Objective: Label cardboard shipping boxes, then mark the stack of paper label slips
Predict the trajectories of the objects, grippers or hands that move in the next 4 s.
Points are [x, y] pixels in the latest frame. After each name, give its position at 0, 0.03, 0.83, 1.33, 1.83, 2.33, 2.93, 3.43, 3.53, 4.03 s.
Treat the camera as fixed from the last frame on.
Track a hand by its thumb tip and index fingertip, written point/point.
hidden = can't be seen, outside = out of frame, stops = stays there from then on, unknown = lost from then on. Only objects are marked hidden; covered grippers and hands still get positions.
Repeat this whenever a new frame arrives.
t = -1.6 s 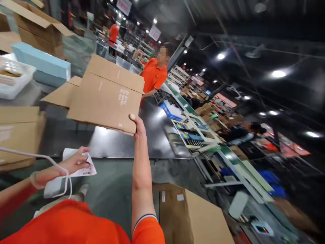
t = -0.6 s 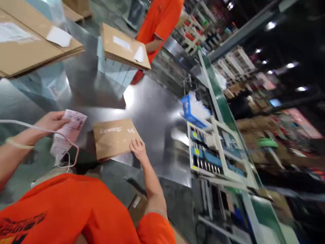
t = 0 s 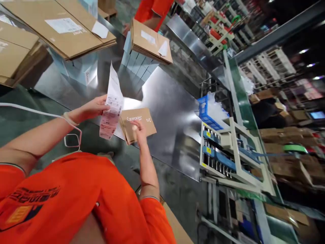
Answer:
strip of white shipping labels: [112, 105] [112, 105] [112, 124] [117, 133] [124, 124] [118, 121] [116, 134] [110, 132] [108, 133] [111, 125]
white shipping label: hidden hidden hidden hidden hidden hidden hidden [147, 119] [140, 119] [137, 120]
left hand: [114, 110]/[117, 102] [115, 110]/[117, 102] [115, 115]/[122, 105] [106, 146]/[115, 140] [105, 145]/[117, 135] [119, 121]/[122, 120] [117, 137]/[112, 136] [110, 134]/[109, 135] [109, 136]/[108, 137] [114, 125]/[120, 123]
right hand: [131, 126]/[132, 122] [124, 127]/[126, 122] [108, 137]/[113, 138] [140, 116]/[139, 120] [137, 116]/[141, 113] [126, 120]/[131, 117] [132, 129]/[130, 132] [141, 122]/[141, 121] [134, 122]/[135, 121] [125, 124]/[128, 122]

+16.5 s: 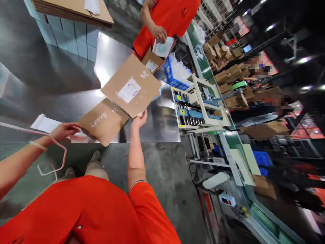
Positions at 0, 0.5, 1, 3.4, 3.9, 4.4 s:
strip of white shipping labels: [79, 137] [81, 133] [84, 145] [68, 141] [77, 136] [86, 140]
flat brown cardboard box: [103, 121] [103, 121] [103, 121] hidden hidden [137, 82]
left hand: [82, 134]/[82, 130] [85, 132]/[85, 123] [86, 135]/[83, 125] [80, 132]/[79, 130] [85, 133]/[86, 129] [89, 122]/[88, 118]

